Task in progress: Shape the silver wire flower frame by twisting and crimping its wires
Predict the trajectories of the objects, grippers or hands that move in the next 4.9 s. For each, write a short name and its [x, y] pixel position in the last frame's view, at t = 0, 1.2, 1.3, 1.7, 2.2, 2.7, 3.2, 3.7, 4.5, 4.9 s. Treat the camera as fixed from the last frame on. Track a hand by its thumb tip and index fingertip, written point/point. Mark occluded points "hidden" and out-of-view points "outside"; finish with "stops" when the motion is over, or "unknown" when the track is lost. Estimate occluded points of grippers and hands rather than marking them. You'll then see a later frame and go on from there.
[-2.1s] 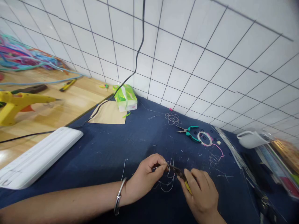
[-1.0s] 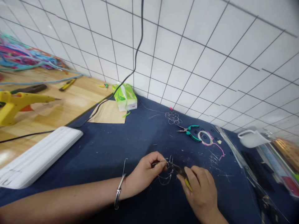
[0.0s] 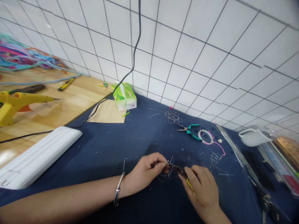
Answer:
silver wire flower frame: [166, 169] [165, 173] [165, 172] [169, 167] [163, 177] [164, 176] [164, 176] stops
yellow-handled pliers: [184, 175] [184, 181] [184, 182] [183, 180] [184, 176] [181, 174] [181, 173] stops
left hand: [165, 164]/[167, 168] [163, 169]/[168, 171] [163, 170]/[168, 171] [164, 165]/[167, 169] [166, 163]/[165, 167] [167, 164]/[166, 168] stops
right hand: [185, 176]/[185, 169] [182, 185]/[182, 186] [182, 186]/[182, 191] [182, 185]/[183, 177] [186, 178]/[187, 170] stops

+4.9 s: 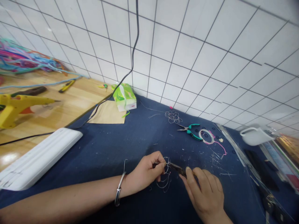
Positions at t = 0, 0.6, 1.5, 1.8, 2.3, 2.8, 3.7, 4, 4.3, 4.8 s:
yellow-handled pliers: [181, 171] [180, 171] [180, 172] [180, 172] [180, 172] [180, 172] [181, 175] [181, 175] [181, 176] [184, 178]
right hand: [185, 177]/[186, 170] [184, 178]/[185, 171] [185, 177]/[186, 170] [185, 178]/[186, 171] [184, 178]/[185, 171] [185, 177]/[185, 171] [185, 180]/[187, 173] [183, 180]/[186, 173] [182, 180]/[186, 172] [180, 182]/[183, 175]

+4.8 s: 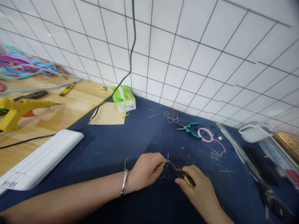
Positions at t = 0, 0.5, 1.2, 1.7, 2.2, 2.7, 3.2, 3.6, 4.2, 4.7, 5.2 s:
silver wire flower frame: [164, 169] [165, 169] [165, 177] [166, 177] [166, 184] [168, 180] [167, 182] [166, 184] [169, 177] [171, 175] [168, 174]
yellow-handled pliers: [183, 174] [179, 177] [179, 168] [182, 166] [180, 170] [183, 171] [182, 172] [181, 173] [183, 172] [187, 169] [185, 168]
left hand: [161, 163]/[164, 166] [164, 160]/[165, 164] [169, 161]/[170, 166] [169, 163]/[170, 161] [174, 174]/[170, 167] [173, 167]/[171, 172] [172, 168]/[170, 167] [172, 177]/[171, 169] [166, 166]/[165, 159] [164, 165]/[166, 170] [166, 164]/[165, 167]
right hand: [179, 179]/[182, 171] [178, 181]/[178, 176] [174, 172]/[174, 171] [176, 170]/[176, 169] [175, 174]/[175, 173] [178, 176]/[178, 172] [178, 176]/[178, 173] [177, 178]/[177, 174] [178, 176]/[178, 172] [181, 173]/[181, 168] [180, 173]/[179, 168]

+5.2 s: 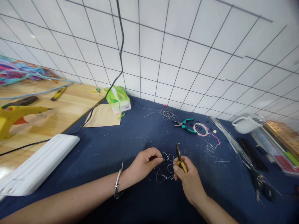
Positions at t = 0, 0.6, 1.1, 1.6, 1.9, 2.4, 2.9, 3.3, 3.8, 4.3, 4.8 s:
silver wire flower frame: [164, 168] [163, 174] [165, 172] [164, 173] [164, 172] [160, 173] [153, 159] [153, 157] [147, 148] [138, 136] [138, 136]
yellow-handled pliers: [181, 161] [171, 165] [176, 164] [176, 161] [175, 162] [174, 160] [175, 153] stops
left hand: [162, 159]/[161, 162] [163, 162]/[165, 165] [162, 163]/[162, 167] [162, 162]/[160, 164] [162, 162]/[159, 163] [159, 161]/[155, 162] [152, 150]/[147, 152] [151, 150]/[146, 150] [145, 141]/[140, 141] [135, 131]/[130, 132] [134, 130]/[130, 131]
right hand: [176, 166]/[175, 161] [170, 167]/[168, 164] [173, 166]/[172, 164] [172, 163]/[172, 161] [172, 163]/[171, 160] [172, 161]/[171, 157] [168, 158]/[169, 154] [164, 155]/[160, 155] [163, 158]/[162, 156] [125, 178]/[122, 177] [109, 175]/[113, 173]

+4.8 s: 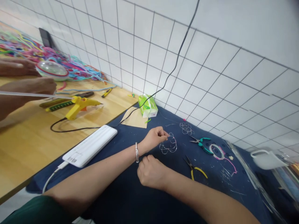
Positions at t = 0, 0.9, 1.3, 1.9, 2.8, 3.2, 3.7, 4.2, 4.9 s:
silver wire flower frame: [168, 144] [170, 149] [181, 170] [183, 171] [183, 174] [182, 173] [181, 175] [181, 175] [182, 180]
short silver wire piece: hidden hidden [192, 170] [185, 165] [186, 169] [184, 167] [185, 168] stops
left hand: [165, 138]/[163, 138] [169, 141]/[165, 141] [178, 160]/[175, 159] [178, 165]/[175, 165] [179, 167]/[176, 168] [179, 167]/[176, 168] [178, 168]/[175, 168] [177, 167]/[175, 168] [179, 170]/[177, 170]
right hand: [142, 172]/[143, 171] [159, 181]/[157, 180] [200, 175]/[198, 173] [192, 178]/[190, 174] [192, 179]/[188, 174] [190, 176]/[186, 170] [191, 177]/[187, 170] [192, 176]/[188, 170] [192, 172]/[189, 172]

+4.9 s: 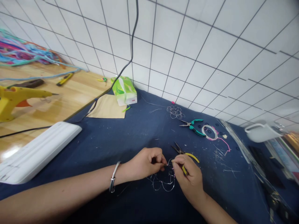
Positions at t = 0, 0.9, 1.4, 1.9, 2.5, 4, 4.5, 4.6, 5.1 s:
silver wire flower frame: [163, 176] [162, 171] [162, 169] [162, 170] [162, 170] [160, 173] stops
left hand: [162, 164]/[157, 165] [162, 160]/[156, 160] [163, 159]/[158, 158] [163, 160]/[159, 158] [165, 159]/[160, 159] [163, 153]/[162, 158] stops

